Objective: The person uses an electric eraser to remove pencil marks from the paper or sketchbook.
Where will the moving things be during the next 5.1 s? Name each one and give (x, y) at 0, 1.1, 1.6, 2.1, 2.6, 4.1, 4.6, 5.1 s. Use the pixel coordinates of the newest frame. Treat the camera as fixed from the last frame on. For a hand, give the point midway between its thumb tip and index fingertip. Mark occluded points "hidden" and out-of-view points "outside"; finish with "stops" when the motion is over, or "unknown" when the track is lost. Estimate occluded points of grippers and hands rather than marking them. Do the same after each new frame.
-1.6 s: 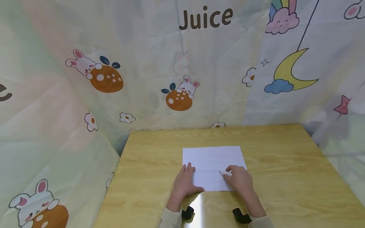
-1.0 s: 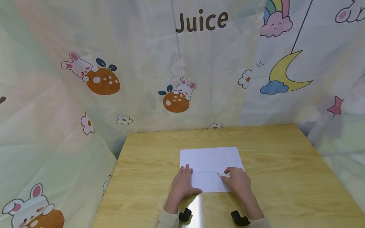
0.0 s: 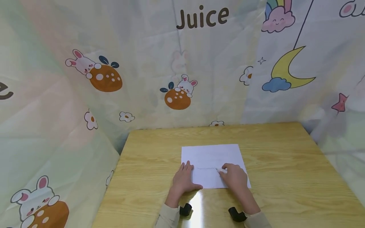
white electric eraser: (225, 172) (224, 171) (223, 173) (222, 172) (220, 171) (219, 173) stops
right hand: (223, 173) (222, 173) (220, 173) (219, 173) (218, 173) (217, 173) stops

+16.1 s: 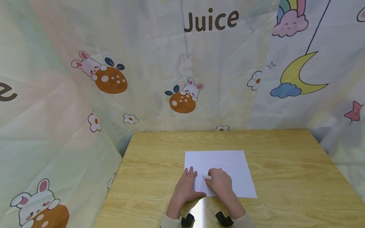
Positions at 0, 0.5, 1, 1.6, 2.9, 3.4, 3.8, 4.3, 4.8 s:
white electric eraser: (211, 178) (211, 177) (213, 179) (213, 179) (215, 179) (218, 176) (220, 176) (236, 170) (254, 161)
right hand: (208, 180) (209, 179) (211, 179) (210, 180) (214, 179) (218, 176) (220, 177) (236, 172) (255, 163)

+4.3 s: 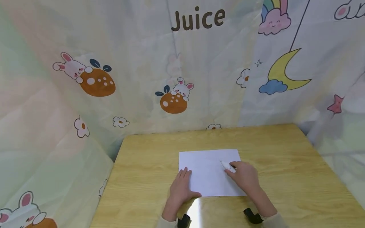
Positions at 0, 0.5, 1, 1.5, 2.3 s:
white electric eraser: (229, 167) (246, 158) (261, 153) (270, 150) hidden
right hand: (229, 169) (247, 160) (262, 156) (271, 152) unknown

